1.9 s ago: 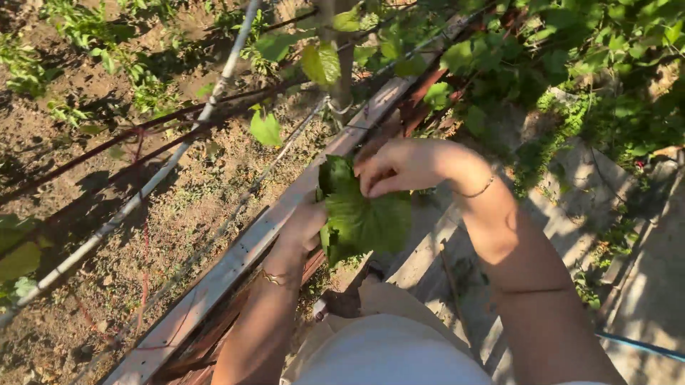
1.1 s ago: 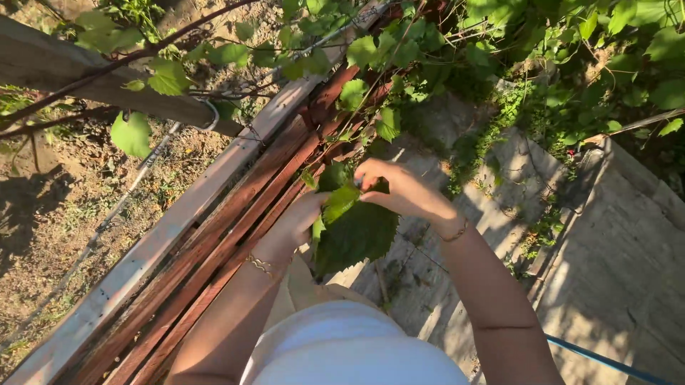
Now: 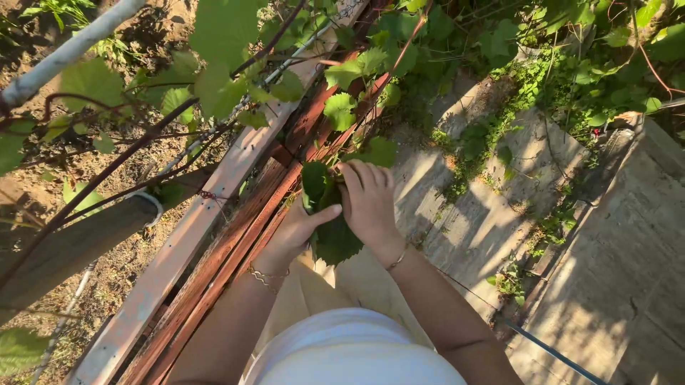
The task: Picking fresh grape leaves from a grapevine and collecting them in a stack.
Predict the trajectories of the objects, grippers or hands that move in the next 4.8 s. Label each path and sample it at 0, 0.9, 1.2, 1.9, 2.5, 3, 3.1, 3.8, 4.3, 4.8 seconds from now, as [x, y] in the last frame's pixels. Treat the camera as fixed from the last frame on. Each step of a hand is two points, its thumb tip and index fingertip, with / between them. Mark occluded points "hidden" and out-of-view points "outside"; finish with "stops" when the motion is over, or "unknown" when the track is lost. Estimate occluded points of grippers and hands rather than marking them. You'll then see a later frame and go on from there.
stack of grape leaves: [330, 214] [302, 176] [299, 170] [304, 183] [298, 183] [300, 181] [299, 182] [299, 175] [321, 173] [318, 168]
green grape leaf: hidden [332, 97] [335, 110] [335, 114] [335, 122] [325, 135] [326, 134] [379, 145] [338, 200] [328, 200]
left hand: [340, 214]/[336, 186] [281, 171]/[280, 167] [283, 156]/[283, 149] [288, 170]/[286, 162] [280, 175]/[280, 168] [282, 173]/[280, 167] [280, 174]/[279, 166] [280, 164]/[281, 158] [319, 179]/[331, 167] [299, 170]/[316, 171]
right hand: [342, 185]/[341, 164] [352, 113]/[342, 107] [357, 113]/[346, 104] [363, 124]/[358, 111] [360, 126]/[360, 114] [348, 117]/[348, 111] [348, 114]/[346, 108] [397, 124]/[396, 107] [345, 179]/[344, 136] [355, 177]/[361, 168]

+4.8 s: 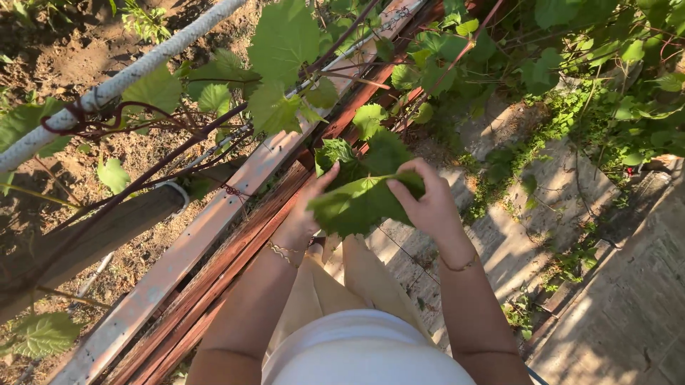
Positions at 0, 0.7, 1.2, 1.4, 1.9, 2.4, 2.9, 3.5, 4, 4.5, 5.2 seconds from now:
stack of grape leaves: [348, 171] [336, 184] [337, 184] [322, 182] [306, 170] [304, 154] [306, 156] [310, 158] [310, 161] [313, 168] [285, 209]
green grape leaf: [359, 203] [343, 196] [342, 184] hidden hidden hidden hidden hidden hidden hidden hidden
large green grape leaf: hidden hidden hidden hidden hidden hidden hidden [246, 37] [252, 50] [228, 92] [312, 162]
left hand: [329, 171]/[345, 175] [322, 181]/[341, 173] [315, 198]/[337, 172] [321, 183]/[317, 174] [292, 171]/[290, 167] [291, 153]/[288, 146] [290, 156]/[289, 151] [297, 158]/[296, 152] [296, 160]/[295, 155] [298, 165]/[298, 160] [275, 196]/[275, 191]
right hand: [389, 184]/[397, 176] [368, 163]/[371, 150] [336, 172]/[346, 138] [330, 180]/[333, 136] [302, 86]/[296, 82] [257, 70]/[252, 73] [256, 81]/[265, 79] [248, 81]/[245, 73] [245, 85]/[242, 83] [234, 71]/[228, 65] [336, 135]/[329, 128]

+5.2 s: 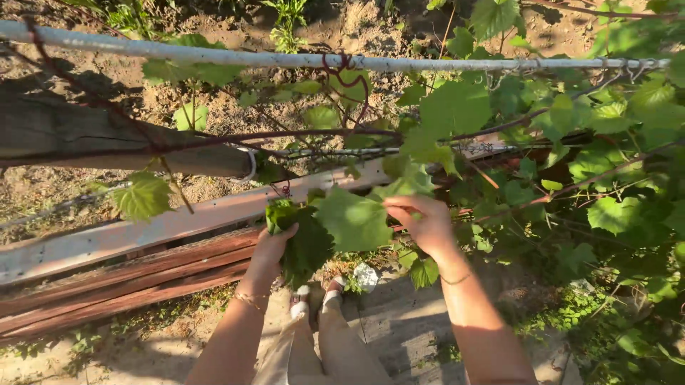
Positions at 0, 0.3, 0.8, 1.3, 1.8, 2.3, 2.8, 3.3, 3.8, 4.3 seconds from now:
stack of grape leaves: [300, 241] [319, 205] [307, 232] [312, 235] [330, 202] [314, 209] [314, 213] [337, 279] [348, 252] [347, 235]
large green grape leaf: [355, 219] [348, 267] [328, 238] [329, 240] [342, 238] [362, 225] [425, 219] [372, 247] hidden hidden
left hand: [300, 225]/[301, 220] [306, 204]/[307, 197] [319, 215]/[324, 200] [316, 211]/[323, 197] [310, 209]/[321, 195] [310, 205]/[316, 197] [297, 204]/[302, 196] [325, 269]/[345, 253] [329, 247]/[336, 233] [330, 213]/[326, 204]
right hand: [391, 210]/[388, 201] [362, 230]/[363, 220] [363, 207]/[376, 178] [363, 214]/[375, 199] [403, 221]/[398, 213] [402, 229]/[404, 212] [444, 212]/[452, 197] [374, 235]/[374, 223] [383, 228]/[363, 229] [404, 235]/[359, 212]

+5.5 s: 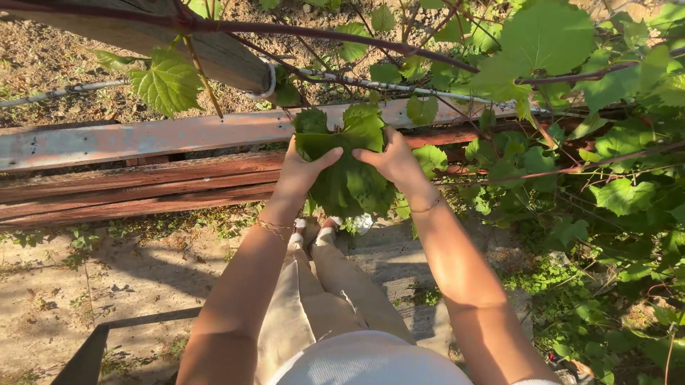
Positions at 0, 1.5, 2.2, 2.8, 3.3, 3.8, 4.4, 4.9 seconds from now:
stack of grape leaves: [342, 163] [301, 124] [306, 132] [304, 134] [297, 129] [300, 135] [306, 151] [403, 159]
green grape leaf: hidden outside outside outside outside outside [431, 120] [510, 233]
left hand: [338, 153]/[327, 133] [288, 115]/[280, 99] [289, 117]/[283, 106] [292, 124]/[283, 110] [289, 126]/[276, 105] [291, 126]/[279, 110] [300, 140]/[295, 128] [398, 140]/[400, 123]
right hand: [356, 153]/[362, 130] outside [248, 7]/outside [257, 29]/[266, 26] [250, 25]/[248, 17] [263, 57]/[263, 51] [391, 133]/[383, 123] [506, 208]/[503, 207]

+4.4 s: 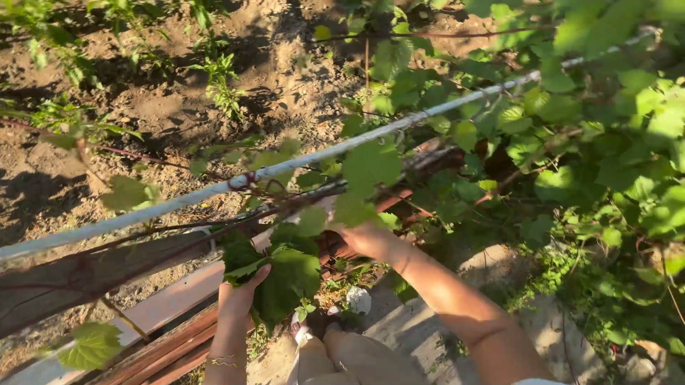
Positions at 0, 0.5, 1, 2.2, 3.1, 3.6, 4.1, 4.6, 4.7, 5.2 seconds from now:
stack of grape leaves: [276, 273] [359, 240] [382, 262] [423, 245] [420, 259] [497, 236] [466, 270] [465, 221] [464, 212] [449, 170]
green grape leaf: [344, 240] [448, 302] [446, 316] [533, 282] [542, 287] hidden hidden hidden hidden hidden
left hand: [266, 267]/[259, 257] [347, 228]/[342, 212] [383, 246]/[390, 236] [408, 223]/[420, 222] [414, 248]/[415, 235] [431, 228]/[418, 198] [435, 215]/[460, 238] [462, 217]/[458, 208] [460, 204]/[456, 193] [446, 163]/[435, 157]
right hand: [337, 227]/[326, 223] [457, 249]/[455, 248] [427, 252]/[427, 226] [438, 225]/[456, 217] [445, 259]/[438, 222] [508, 251]/[517, 233] [496, 264]/[506, 243] [476, 211]/[487, 189] [477, 197]/[476, 179] [468, 88]/[469, 78]

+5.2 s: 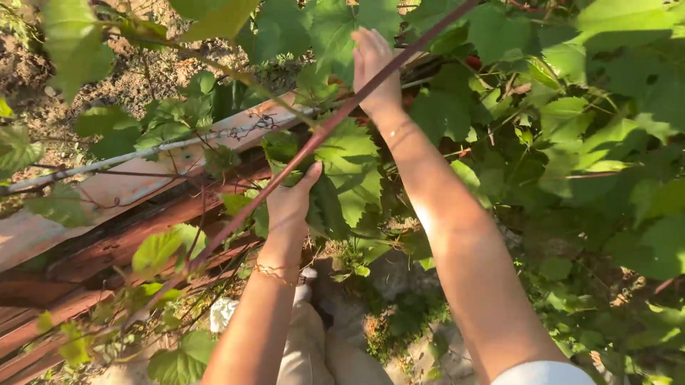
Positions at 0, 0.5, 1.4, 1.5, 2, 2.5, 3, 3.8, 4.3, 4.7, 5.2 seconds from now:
stack of grape leaves: [326, 176] [321, 169] [310, 156] [311, 157] [312, 168] [315, 200] [319, 250] [316, 293] [329, 288] [355, 297] [363, 300]
green grape leaf: [340, 37] [312, 63] [314, 73] [314, 72] [324, 73] [383, 163] [341, 292] [310, 290] hidden hidden hidden
left hand: [318, 165]/[307, 156] [306, 156]/[295, 143] [298, 158]/[295, 156] [298, 158]/[295, 157] [300, 167]/[294, 161] [300, 197]/[299, 184] [316, 256]/[328, 236] [303, 272]/[319, 270] [319, 280]/[320, 268] [339, 284]/[342, 274] [349, 287]/[347, 273]
right hand: [356, 50]/[356, 33] [339, 24]/[342, 42] [335, 40]/[335, 47] [338, 39]/[337, 45] [353, 34]/[348, 24] [413, 136]/[409, 122] [344, 241]/[333, 220] [331, 280]/[329, 268] [333, 303]/[329, 285] [459, 234]/[459, 222] [455, 253]/[457, 249]

